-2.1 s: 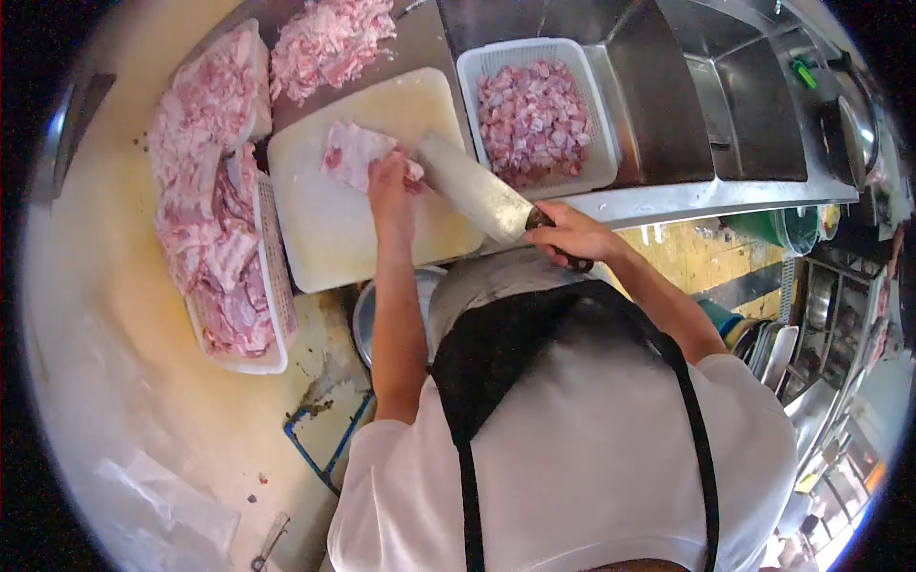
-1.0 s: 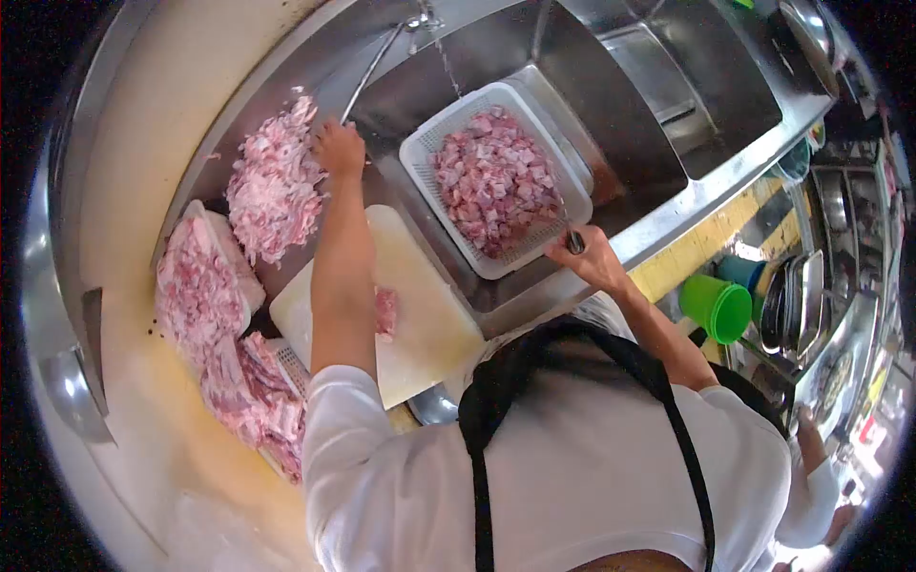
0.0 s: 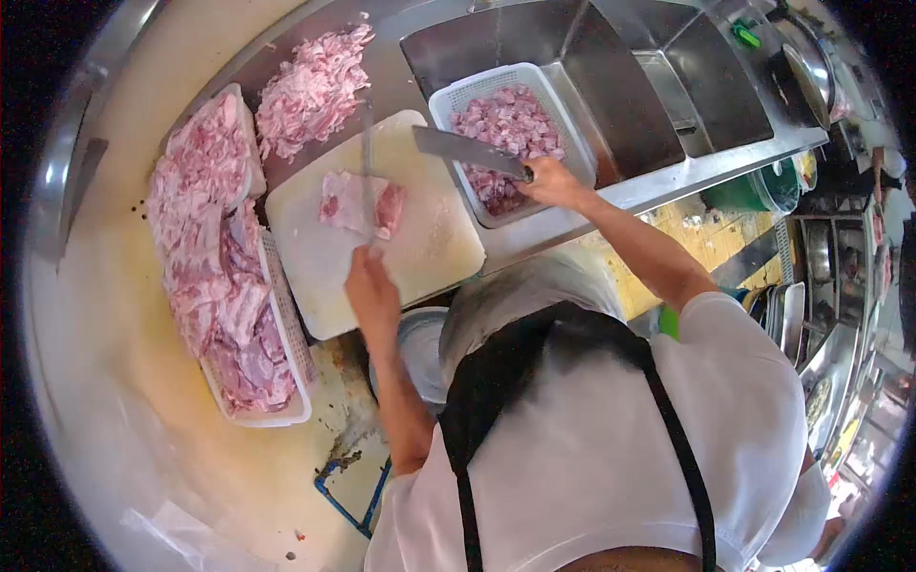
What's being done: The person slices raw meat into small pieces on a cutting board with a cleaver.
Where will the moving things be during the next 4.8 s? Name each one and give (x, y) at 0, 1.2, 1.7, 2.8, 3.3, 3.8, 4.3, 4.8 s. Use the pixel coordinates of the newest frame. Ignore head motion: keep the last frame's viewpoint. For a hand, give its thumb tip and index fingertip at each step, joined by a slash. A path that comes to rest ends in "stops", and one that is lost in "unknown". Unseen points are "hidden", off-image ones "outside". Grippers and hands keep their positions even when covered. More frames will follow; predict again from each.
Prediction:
steel cleaver with dark handle: (475, 153) (495, 140) (496, 156) (518, 99) (483, 124) (372, 204) (320, 206) (463, 218)
metal honing rod: (368, 186) (379, 209) (378, 210) (429, 22) (413, 28) (413, 28) (413, 28) hidden
left hand: (382, 247)/(385, 246) (394, 284)/(402, 284) (382, 274)/(387, 277) (406, 47)/(401, 47) (390, 132)/(363, 117) (341, 221)/(320, 213) (339, 212)/(328, 211) (307, 249)/(300, 249)
right hand: (505, 191)/(505, 175) (529, 176)/(522, 159) (529, 166)/(536, 158) (552, 134)/(559, 126) (521, 163)/(523, 155) (419, 223)/(418, 207) (359, 224)/(363, 205) (513, 240)/(510, 223)

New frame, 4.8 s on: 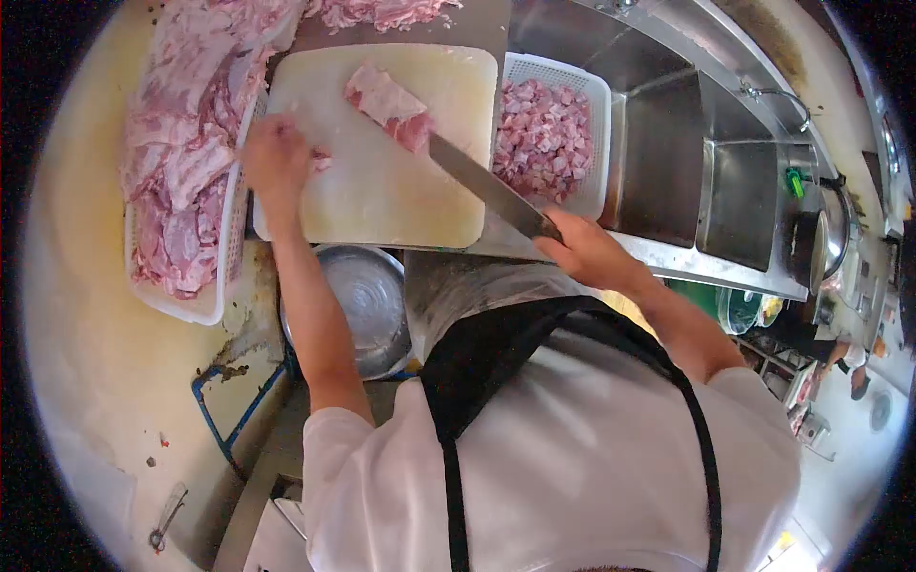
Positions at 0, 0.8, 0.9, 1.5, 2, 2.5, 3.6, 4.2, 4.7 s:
steel cleaver with dark handle: (495, 192) (367, 84) (393, 104) (498, 137) (484, 118) (420, 122) (444, 85) (450, 79) (436, 111)
pale fatty piece of pork rib: (389, 107) (381, 94) (396, 107) (406, 91) (413, 139) (416, 149) (419, 145) (414, 153) (420, 157)
left hand: (303, 133)/(297, 129) (362, 94)/(354, 91) (360, 96)/(353, 95) (422, 99)/(392, 100) (395, 161)/(382, 161) (393, 159)/(388, 155) (396, 150)/(387, 147) (396, 159)/(390, 156) (421, 165)/(413, 158)
right hand: (535, 242)/(537, 224) (395, 122)/(408, 103) (436, 155)/(445, 134) (526, 194)/(532, 179) (511, 173)/(517, 158) (459, 171)/(465, 153) (474, 141)/(483, 121) (466, 133)/(475, 109) (474, 157)/(480, 141)

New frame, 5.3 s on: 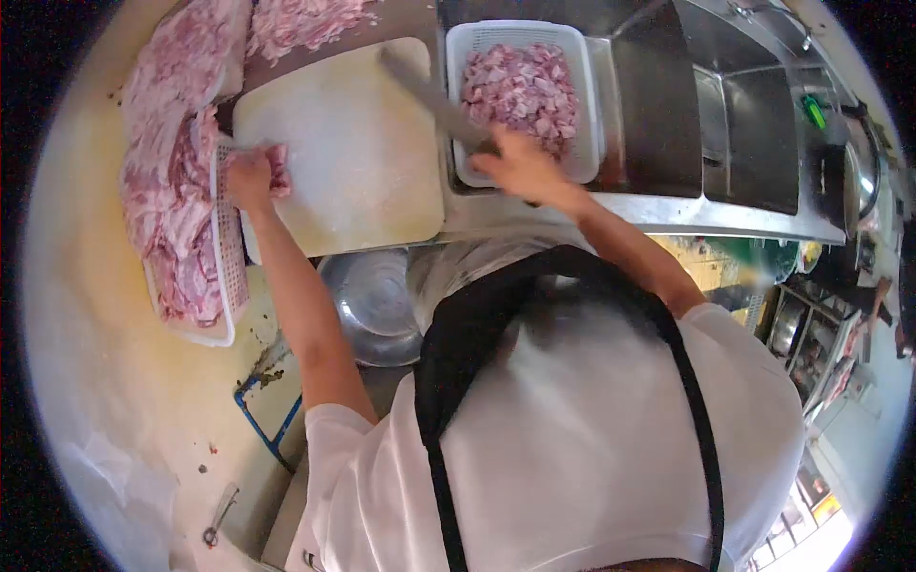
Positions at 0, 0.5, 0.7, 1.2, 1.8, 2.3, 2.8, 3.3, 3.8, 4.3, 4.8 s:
steel cleaver with dark handle: (441, 106) (418, 120) (425, 114) (333, 76) (297, 109) (318, 125) (351, 115) (331, 134) (318, 154) (502, 49) (432, 103)
curled pink strip of pork: (281, 182) (281, 182) (281, 182) (281, 182) (281, 182) (281, 182) (281, 182) (281, 182) (281, 182) (281, 182) (290, 137)
long pale strip of pork: (266, 156) (267, 132) (291, 111) (346, 151) (338, 166) (339, 168) (350, 158) (344, 166) (343, 171) hidden hidden
left hand: (257, 153)/(249, 158) (286, 137)/(267, 128) (286, 124)/(281, 111) (332, 174)/(325, 174) (331, 181)/(329, 178) (323, 192)/(324, 193) (331, 170)/(331, 164) (344, 174)/(336, 170) (340, 178)/(332, 175) (349, 154)/(343, 130) (299, 149)/(300, 139)
right hand: (477, 156)/(483, 131) (456, 172)/(463, 148) (456, 168)/(465, 143) (377, 136)/(389, 112) (348, 167)/(355, 143) (360, 152)/(360, 130) (394, 158)/(398, 135) (380, 170)/(378, 139) (366, 188)/(370, 166) (514, 101)/(524, 87) (466, 156)/(476, 136)

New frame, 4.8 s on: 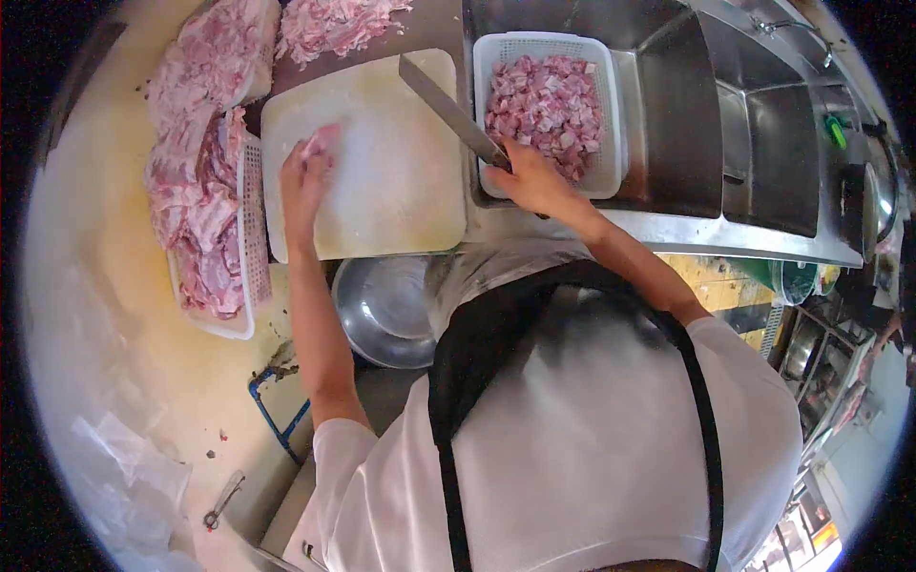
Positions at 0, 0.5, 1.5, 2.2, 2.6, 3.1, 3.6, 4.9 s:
steel cleaver with dark handle: (457, 116) (355, 97) (354, 156) (355, 148) (438, 69) (446, 111) (414, 114) (449, 132)
curled pink strip of pork: (318, 143) (378, 157) (371, 177) (381, 171) hidden hidden hidden hidden
thick pink slab of pork: hidden hidden hidden hidden hidden hidden (192, 290) (361, 148)
left hand: (326, 156)/(327, 145) (374, 171)/(366, 178) (368, 194)/(358, 192) (361, 177)/(354, 174) (426, 170)/(416, 159) (238, 225)/(236, 218) (180, 260)/(174, 258) (297, 159)/(293, 156)
right hand: (489, 170)/(499, 150) (398, 160)/(409, 138) (399, 190)/(403, 172) (394, 179)/(401, 157) (474, 135)/(484, 118) (486, 161)/(491, 145) (449, 163)/(460, 136) (478, 187)/(487, 161)

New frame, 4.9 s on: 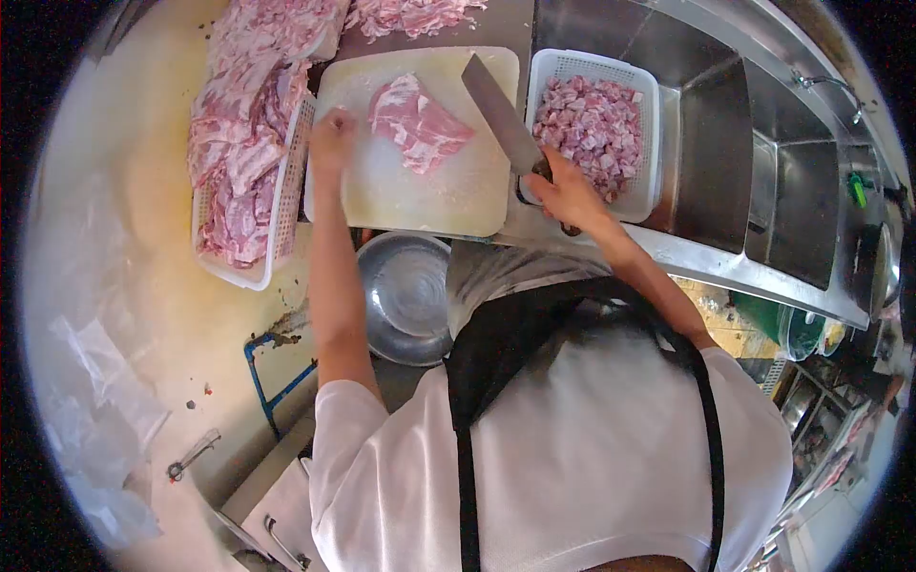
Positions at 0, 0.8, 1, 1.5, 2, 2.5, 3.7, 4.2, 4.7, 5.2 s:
steel cleaver with dark handle: (508, 123) (373, 125) (365, 119) (486, 217) (471, 201) (443, 144) (490, 193) (442, 102) (410, 87) (528, 122)
thick pink slab of pork: (418, 124) (411, 112) (411, 113) (418, 129) (396, 123) (394, 120) (394, 120) (426, 119) (424, 119) (445, 127)
marbled strip of pork: hidden hidden hidden hidden hidden hidden (350, 123) (344, 147) stops
left hand: (353, 121)/(350, 118) (363, 127)/(363, 121) (365, 128)/(364, 121) (384, 131)/(378, 128) (405, 154)/(417, 155) (274, 37)/(263, 37) (326, 107)/(320, 108) (411, 98)/(401, 84) (399, 100)/(397, 92) (430, 79)/(432, 73)
right hand: (527, 179)/(538, 158) (400, 161)/(403, 146) (398, 153)/(405, 139) (517, 270)/(529, 265) (512, 254)/(512, 247) (476, 198)/(488, 185) (530, 245)/(541, 226) (484, 145)/(492, 128) (443, 132)/(451, 113) (568, 159)/(567, 164)

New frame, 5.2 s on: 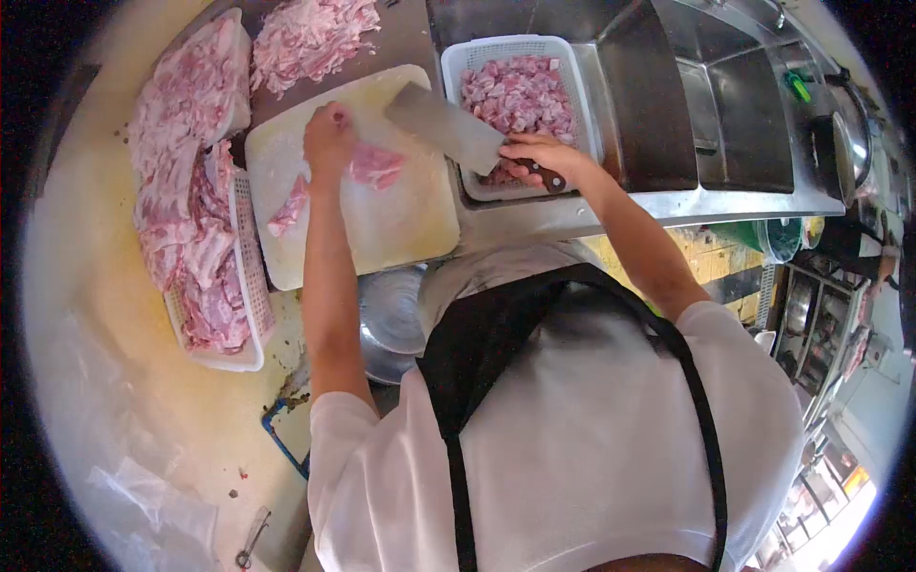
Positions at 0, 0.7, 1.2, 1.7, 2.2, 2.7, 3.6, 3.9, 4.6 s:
steel cleaver with dark handle: (452, 133) (443, 124) (435, 127) (443, 142) (378, 157) (328, 153) (453, 182) (387, 181) (422, 128)
thick pink slab of pork: (369, 164) (369, 164) (369, 164) (369, 164) (369, 164) (341, 164) (306, 192) (293, 194) (354, 167)
left hand: (346, 119)/(347, 113) (342, 110)/(338, 107) (379, 42)/(377, 38) (374, 125)/(386, 108) (261, 144)/(250, 140) (323, 159)/(305, 149) (272, 182)/(276, 180) (245, 199)/(249, 185) (355, 146)/(359, 148)
right hand: (501, 157)/(502, 161) (482, 149)/(482, 156) (474, 165)/(478, 147) (478, 180)/(476, 154) (426, 192)/(427, 169) (367, 180)/(375, 160) (502, 223)/(502, 204) (424, 217)/(431, 205) (451, 172)/(457, 166)

